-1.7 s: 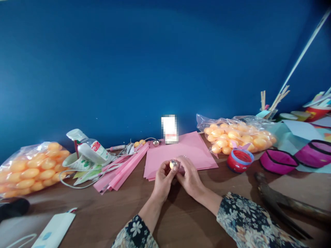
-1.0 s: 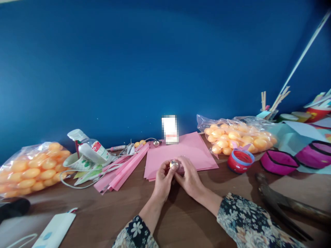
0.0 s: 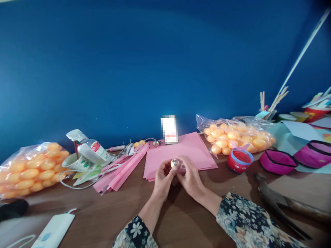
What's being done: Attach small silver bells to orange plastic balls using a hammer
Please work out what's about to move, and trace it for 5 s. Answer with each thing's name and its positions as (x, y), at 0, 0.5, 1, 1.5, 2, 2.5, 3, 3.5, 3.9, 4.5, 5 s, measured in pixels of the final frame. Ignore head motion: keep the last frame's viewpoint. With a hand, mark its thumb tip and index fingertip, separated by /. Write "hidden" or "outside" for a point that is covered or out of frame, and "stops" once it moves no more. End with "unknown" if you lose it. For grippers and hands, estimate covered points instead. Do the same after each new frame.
left hand: (176, 167)/(174, 160) (175, 166)/(174, 161) (173, 166)/(173, 160) (172, 166)/(173, 160) (173, 166)/(173, 160) (172, 166)/(172, 159) (173, 165)/(172, 160) (175, 166)/(175, 160) (172, 165)/(172, 158) stops

